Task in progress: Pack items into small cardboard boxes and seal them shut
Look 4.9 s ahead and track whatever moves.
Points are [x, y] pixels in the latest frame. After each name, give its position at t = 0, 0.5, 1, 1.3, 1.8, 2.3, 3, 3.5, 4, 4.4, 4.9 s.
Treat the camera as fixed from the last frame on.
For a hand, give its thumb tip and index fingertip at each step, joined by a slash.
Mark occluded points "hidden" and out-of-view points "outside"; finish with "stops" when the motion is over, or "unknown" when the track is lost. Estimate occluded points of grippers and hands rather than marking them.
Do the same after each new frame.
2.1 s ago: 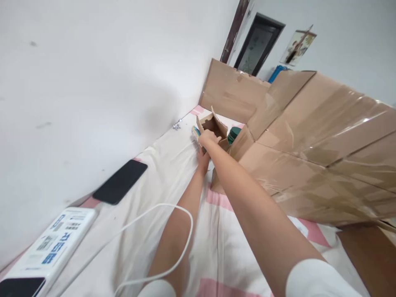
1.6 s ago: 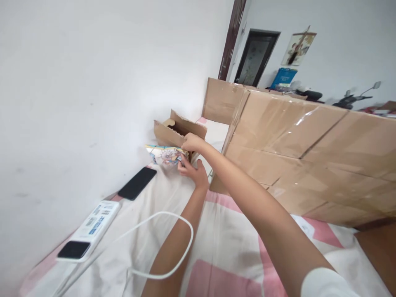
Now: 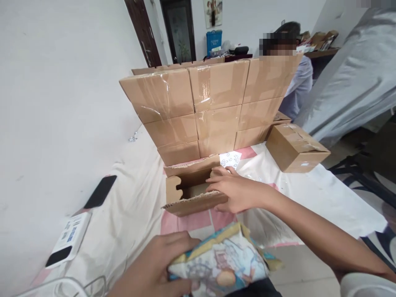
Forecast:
cartoon-printed pencil pouch: [223, 262] [182, 155] [203, 176] [208, 178] [213, 189] [201, 191] hidden hidden hidden hidden hidden
left hand: [192, 278]/[202, 255] [174, 171]/[171, 162] [193, 186]/[195, 183] [196, 185]/[202, 177] [197, 194]/[203, 191] [175, 190]/[183, 183] [186, 189]/[189, 178] [192, 203]/[191, 180] [228, 227]/[238, 220] [268, 201]/[253, 174] [268, 202]/[251, 174]
right hand: [218, 208]/[210, 198] [219, 203]/[227, 195] [229, 191]/[239, 189] [229, 186]/[241, 187] [231, 183]/[240, 186] [240, 183]/[228, 178] [218, 182]/[224, 162] [259, 184]/[263, 194] [256, 186]/[263, 192] [250, 185]/[263, 192] [262, 195]/[282, 201]

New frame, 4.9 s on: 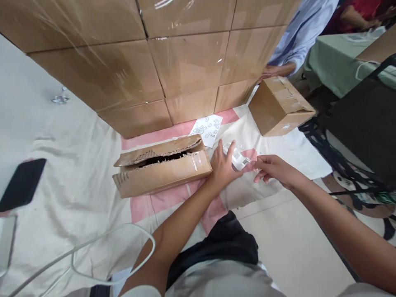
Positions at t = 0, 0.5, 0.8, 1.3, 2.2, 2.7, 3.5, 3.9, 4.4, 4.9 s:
small cardboard box with ragged flaps: [163, 167] [163, 167] [163, 167] [163, 167] [163, 167] [155, 170] [140, 179] [149, 179] [161, 173] [178, 185]
strip of clear tape: [251, 161] [247, 168] [242, 185] [209, 227] [139, 215] [119, 202] [144, 209] [151, 182] [161, 174] [174, 165]
left hand: [248, 168]/[233, 142] [245, 171]/[233, 142] [235, 186]/[237, 165] [203, 239]/[211, 225] [114, 246]/[120, 252] [100, 214]/[101, 222] [137, 211]/[135, 218] [102, 188]/[99, 188] [151, 186]/[144, 167] [199, 207]/[178, 179]
right hand: [245, 165]/[263, 168] [246, 166]/[252, 174] [248, 183]/[251, 192] [211, 247]/[223, 248] [154, 194]/[161, 163] [169, 187]/[145, 177] [152, 214]/[147, 200] [193, 176]/[190, 181] [188, 177]/[195, 185] [177, 159]/[191, 166]

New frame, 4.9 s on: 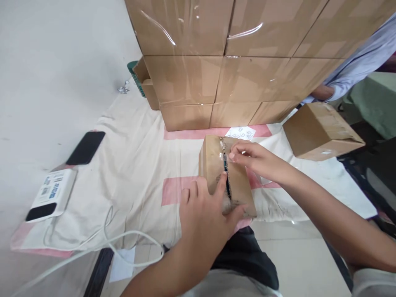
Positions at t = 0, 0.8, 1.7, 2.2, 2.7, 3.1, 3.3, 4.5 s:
small cardboard box with ragged flaps: [226, 177] [223, 177] [224, 176] [224, 175] [223, 177] [223, 175] [223, 175] [388, 204]
left hand: [239, 203]/[221, 174] [238, 201]/[229, 177] [235, 200]/[230, 179] [235, 198]/[230, 178] [232, 198]/[228, 179] [233, 200]/[228, 179] [230, 200]/[223, 178] [187, 173]/[190, 167]
right hand: [229, 155]/[239, 164] [218, 160]/[227, 170] [218, 164]/[231, 166] [216, 158]/[230, 154] [227, 132]/[234, 150] [229, 168]/[245, 164] [230, 158]/[238, 162] [378, 225]/outside

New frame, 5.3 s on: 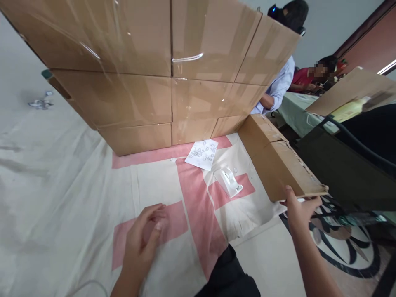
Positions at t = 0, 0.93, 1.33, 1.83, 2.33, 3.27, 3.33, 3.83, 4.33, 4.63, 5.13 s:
small cardboard box with ragged flaps: [290, 172] [262, 138] stops
green canister: [47, 75] [47, 75] [47, 75] [47, 75] [64, 86] outside outside [121, 249] [179, 234] [179, 236] [235, 225]
small cardboard box with notched tabs: [61, 87] [61, 87] [63, 82] [88, 90] [89, 89] [35, 77] [7, 79] [98, 198] [171, 190] stops
left hand: [161, 221]/[161, 207] outside [75, 154]/[72, 148] [38, 128]/[29, 123] [47, 72]/[48, 73] outside outside [110, 278]/[91, 268] [182, 263]/[146, 249] [167, 258]/[146, 243] [119, 228]/[77, 199]
right hand: [283, 186]/[311, 187] [207, 150]/[214, 149] [38, 116]/[67, 85] [65, 105]/[70, 100] [64, 99]/[70, 102] [9, 106]/[35, 117] outside/[20, 127] [134, 230]/[162, 222] [193, 203]/[193, 178] [203, 242]/[203, 199] [260, 267]/[266, 203]

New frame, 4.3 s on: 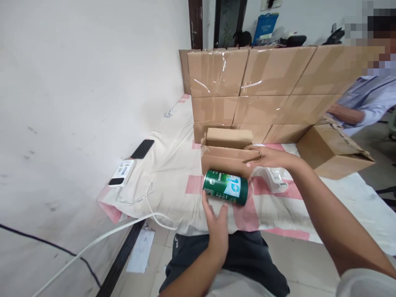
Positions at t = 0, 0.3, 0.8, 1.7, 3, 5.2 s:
green canister: [225, 187] [224, 188] [266, 183] [219, 151] [219, 151] hidden
small cardboard box with notched tabs: [228, 153] [229, 152] [229, 152] [221, 157] [217, 158] [215, 162]
left hand: [224, 204]/[204, 190] [216, 196]/[205, 185] [203, 160]/[193, 143] [203, 162]/[200, 163] [195, 161]/[197, 157] [193, 167]/[192, 159]
right hand: [239, 163]/[241, 155] [240, 200]/[245, 175] [279, 205]/[296, 173] [223, 160]/[228, 140] [229, 158]/[229, 144] unknown

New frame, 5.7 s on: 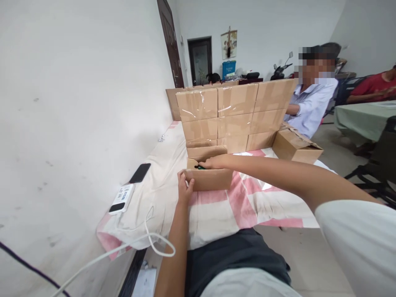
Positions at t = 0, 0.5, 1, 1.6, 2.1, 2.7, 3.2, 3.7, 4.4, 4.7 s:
green canister: [200, 167] [205, 164] [215, 171] [209, 176] [216, 171] [219, 160] hidden hidden hidden hidden
small cardboard box with notched tabs: [209, 171] [210, 169] [217, 173] [218, 171] [218, 170] [216, 172] [214, 173] [205, 172] stops
left hand: [192, 179]/[190, 172] [199, 183]/[186, 166] [209, 195]/[196, 169] unknown
right hand: [196, 161]/[203, 163] [206, 166]/[201, 162] [226, 177]/[207, 163] [218, 179]/[203, 172] [229, 152]/[225, 158] [237, 166]/[238, 152] [235, 163]/[229, 159] [272, 169]/[268, 174] [262, 170]/[271, 176] [271, 185]/[286, 197]

